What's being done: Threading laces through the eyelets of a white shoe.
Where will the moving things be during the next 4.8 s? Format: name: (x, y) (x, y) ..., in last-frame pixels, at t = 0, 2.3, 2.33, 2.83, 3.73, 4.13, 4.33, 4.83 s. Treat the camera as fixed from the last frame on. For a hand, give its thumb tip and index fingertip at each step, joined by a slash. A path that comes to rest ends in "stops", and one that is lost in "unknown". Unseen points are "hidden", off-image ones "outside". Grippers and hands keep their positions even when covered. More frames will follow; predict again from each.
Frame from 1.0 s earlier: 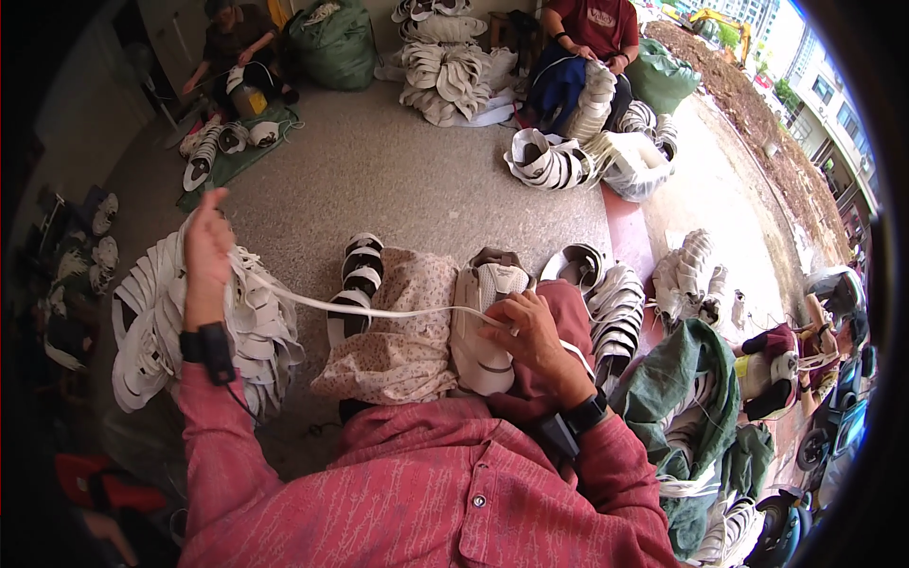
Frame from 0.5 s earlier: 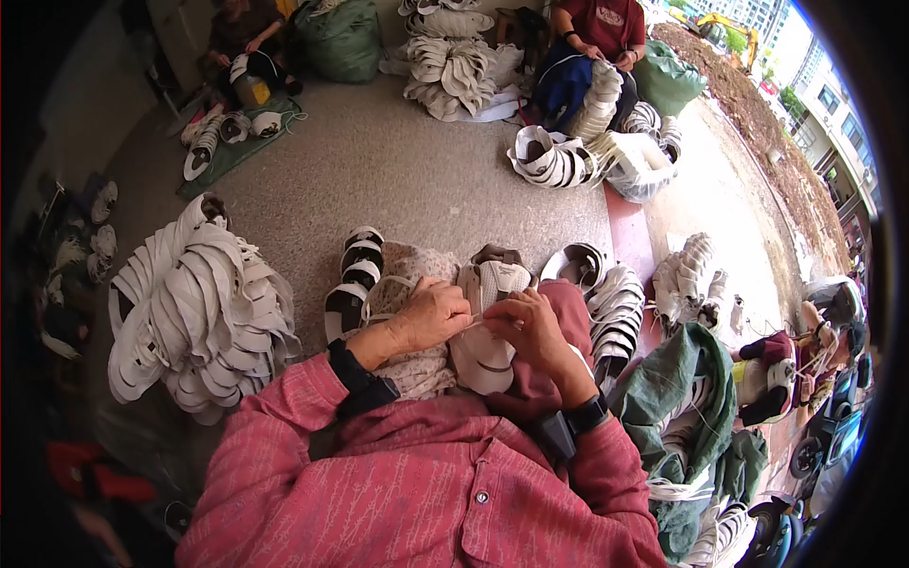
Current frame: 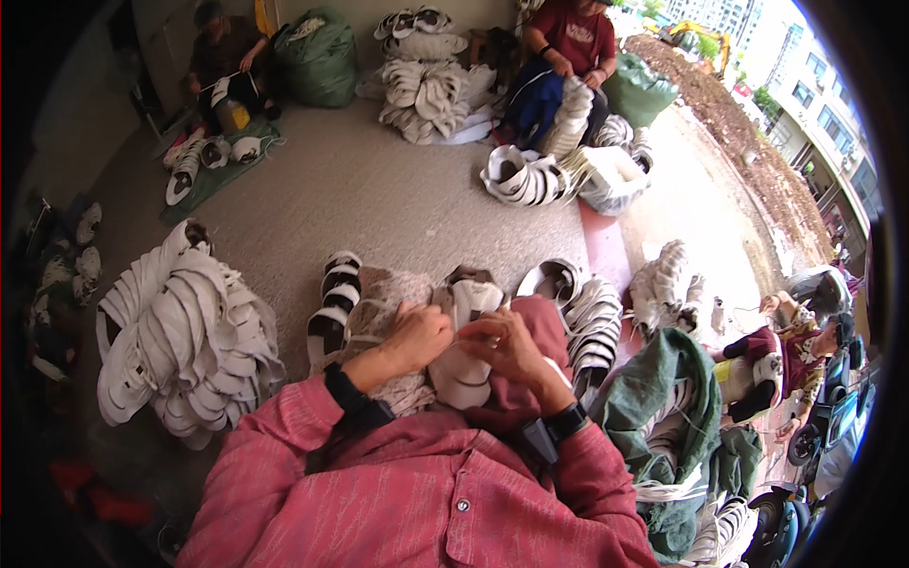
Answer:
flat white shoelace: (457, 335) (488, 337) (492, 334) (505, 332) (471, 329) (491, 336) stops
left hand: (445, 337)/(439, 337) (460, 351)/(453, 345) (462, 352)/(456, 345) (502, 374)/(525, 351) (426, 316)/(426, 304) (485, 327)/(489, 321) stops
right hand: (465, 349)/(466, 337) (703, 277)/(707, 287) (718, 284)/(721, 295) (690, 296)/(685, 289) (515, 326)/(513, 327) (509, 339)/(508, 339) (510, 337)/(506, 340) (497, 337)/(497, 332)

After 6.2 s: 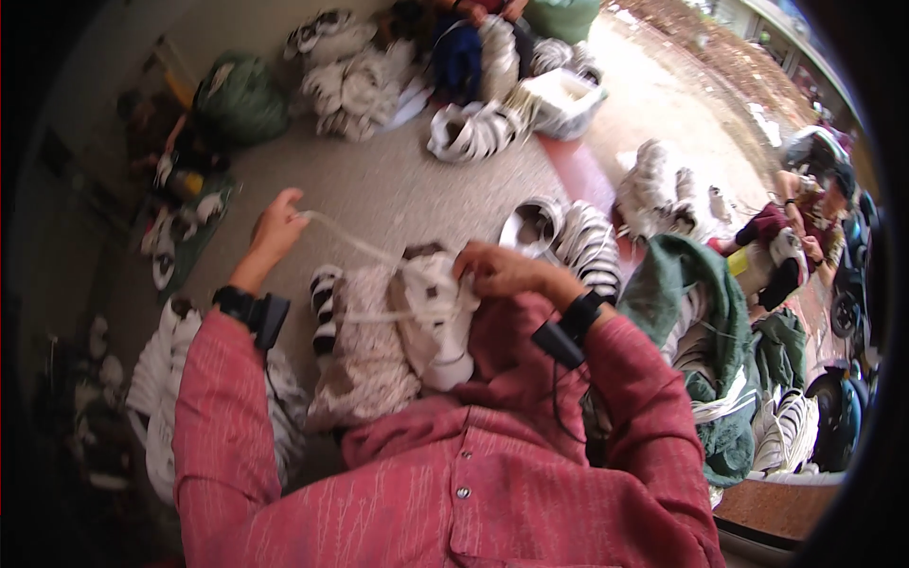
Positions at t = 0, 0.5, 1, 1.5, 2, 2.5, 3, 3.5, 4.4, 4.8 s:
flat white shoelace: (419, 295) (432, 314) (439, 307) (434, 312) (431, 305) (433, 292) (442, 305) (445, 305) (426, 320) (435, 315)
left hand: (304, 219)/(301, 199) (416, 345)/(408, 337) (432, 286)/(420, 270) (434, 300)/(423, 288) (419, 322)/(403, 332) (335, 288)/(346, 281) (209, 319)/(209, 310) (180, 330)/(183, 314) (375, 287)/(377, 289) (407, 314)/(403, 315)
right hand: (476, 290)/(458, 278) (466, 278)/(463, 274) (484, 303)/(476, 294) (476, 306)/(455, 268) (450, 285)/(455, 278) (527, 266)/(514, 283) (704, 295)/(690, 316) (675, 281)/(664, 299) (448, 393)/(436, 384) (451, 388)/(439, 380)

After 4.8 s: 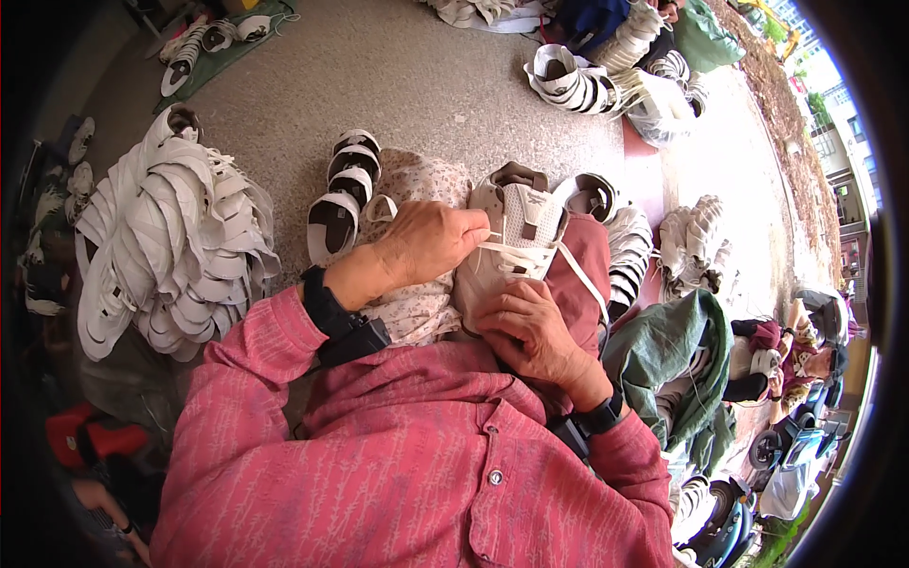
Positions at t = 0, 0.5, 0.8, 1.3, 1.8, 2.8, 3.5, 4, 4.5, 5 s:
white shoe upper with brown collar: (508, 248) (506, 260) (509, 245) (500, 263) (497, 250) (523, 272) (523, 260) (529, 267) (527, 265) (530, 277)
flat white shoelace: (514, 251) (518, 256) (522, 240) (498, 242) (479, 224) (527, 240) (533, 245) (523, 240) (529, 226) (556, 221)
left hand: (484, 235)/(473, 232) (484, 234)/(476, 232) (491, 227)/(484, 227) (485, 233)/(511, 194) (463, 233)/(469, 205) (495, 265)/(493, 238) (505, 255)/(497, 244) (510, 235)/(505, 237) (503, 233)/(512, 233) (544, 259)/(558, 259)
right hand: (492, 338)/(484, 326) (482, 345)/(477, 329) (479, 330)/(474, 318) (514, 236)/(514, 224) (482, 221)/(477, 212) (554, 164)/(544, 172) (663, 158)/(659, 156) (715, 206)/(712, 197) (741, 238)/(739, 228) (766, 234)/(762, 216)

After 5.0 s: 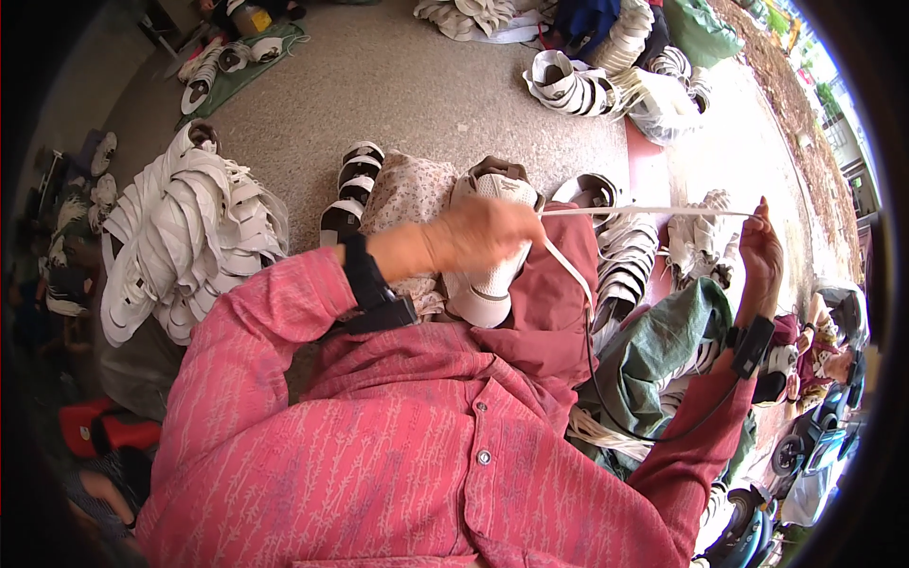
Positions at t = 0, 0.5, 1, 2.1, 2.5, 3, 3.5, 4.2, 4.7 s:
flat white shoelace: (551, 219) (529, 228) (559, 232) (504, 232) (497, 230) (510, 236) (506, 234) (495, 240) (514, 228)
left hand: (520, 244)/(533, 243) (545, 313)/(553, 315) (556, 227)/(570, 204) (130, 137)/(132, 131) (361, 151)/(373, 149) (481, 199)/(481, 195) (495, 218)/(498, 215) (495, 209)/(500, 196) (490, 160)/(487, 154)
right hand: (764, 213)/(759, 195) (768, 255)/(765, 231) (769, 255)/(762, 234) (702, 266)/(682, 256) (754, 336)/(752, 317) (638, 295)/(630, 289) (570, 249)/(564, 244) (528, 233)/(527, 224) (702, 240)/(700, 246)

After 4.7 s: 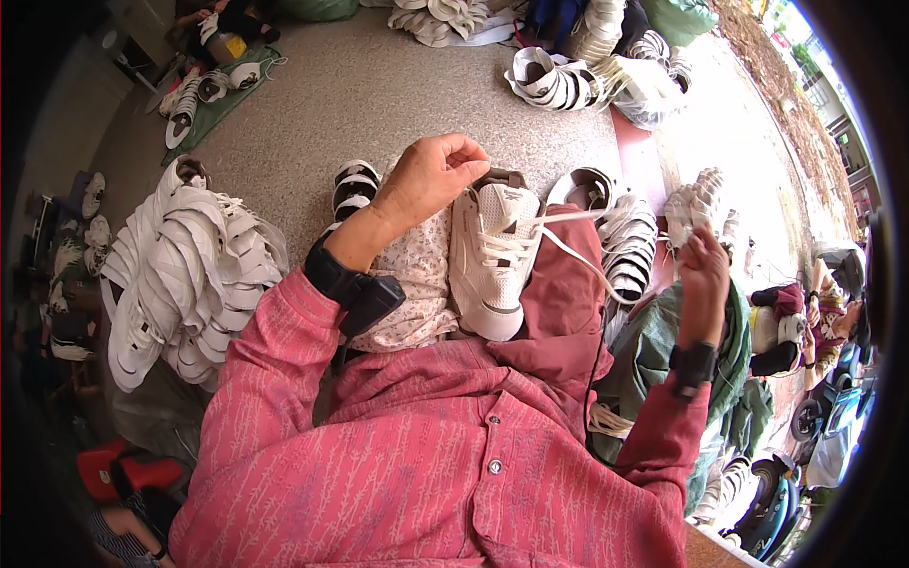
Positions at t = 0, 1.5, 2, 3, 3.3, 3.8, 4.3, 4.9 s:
flat white shoelace: (518, 234) (502, 247) (503, 244) (497, 229) (505, 228) (505, 239) stops
left hand: (491, 171)/(487, 164) (503, 236)/(517, 192) (503, 237)/(513, 186) (320, 219)/(314, 209) (477, 228)/(479, 213) (494, 224)/(501, 217) (490, 226)/(484, 216) (493, 235)/(498, 227)
right hand: (705, 228)/(704, 235) (521, 237)/(521, 231) (525, 228)/(526, 221) (557, 260)/(545, 257) (536, 246)/(536, 241) (536, 232)/(536, 225) (526, 235)/(525, 223) (530, 236)/(529, 232)

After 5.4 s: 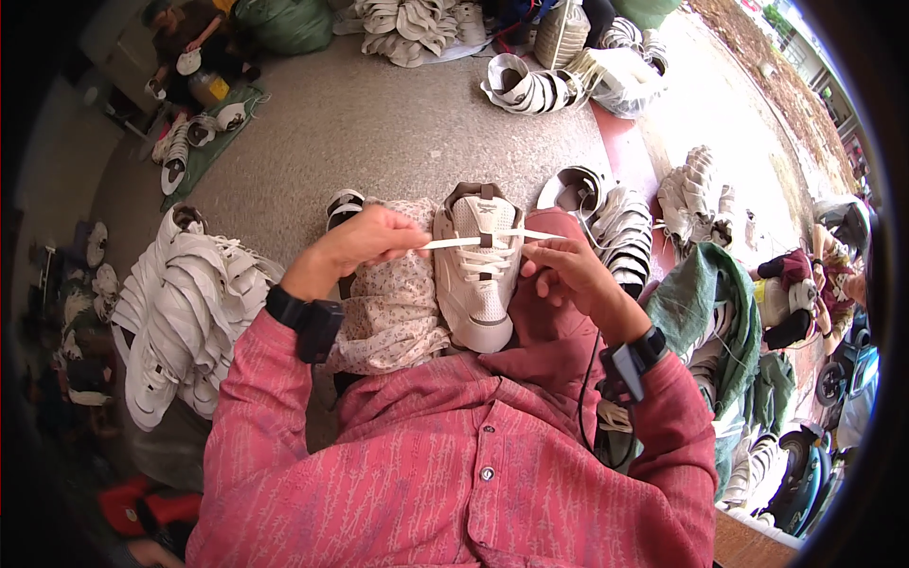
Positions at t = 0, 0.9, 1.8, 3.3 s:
left hand: (424, 240)/(419, 257) (294, 277)/(299, 286) (443, 204)/(453, 204) (498, 244)/(497, 236)
right hand: (527, 256)/(528, 258) (682, 271)/(682, 273) (581, 212)/(575, 202) (524, 242)/(520, 204)

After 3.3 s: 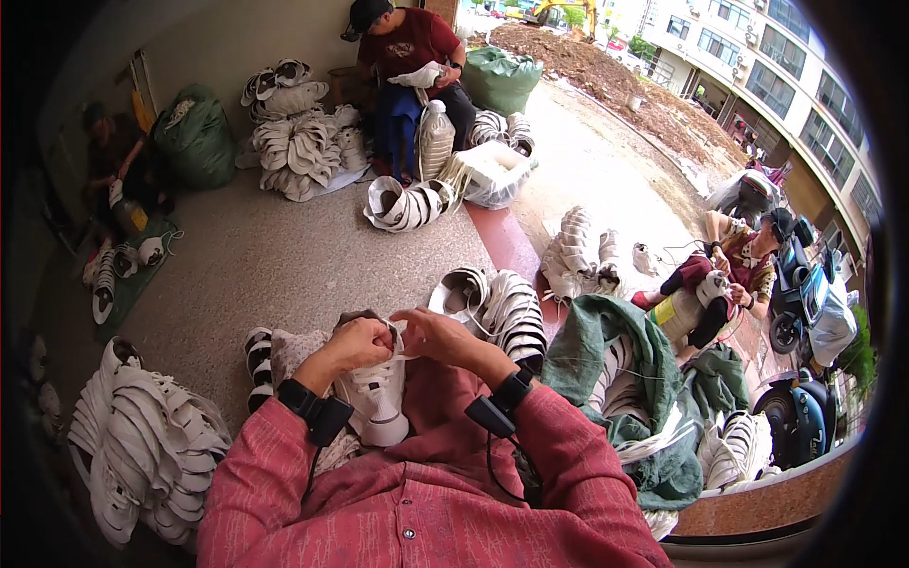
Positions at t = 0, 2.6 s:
flat white shoelace: (384, 362) (363, 364)
left hand: (386, 356)/(385, 349) (291, 362)/(300, 364)
right hand: (406, 349)/(396, 319) (408, 349)/(406, 342)

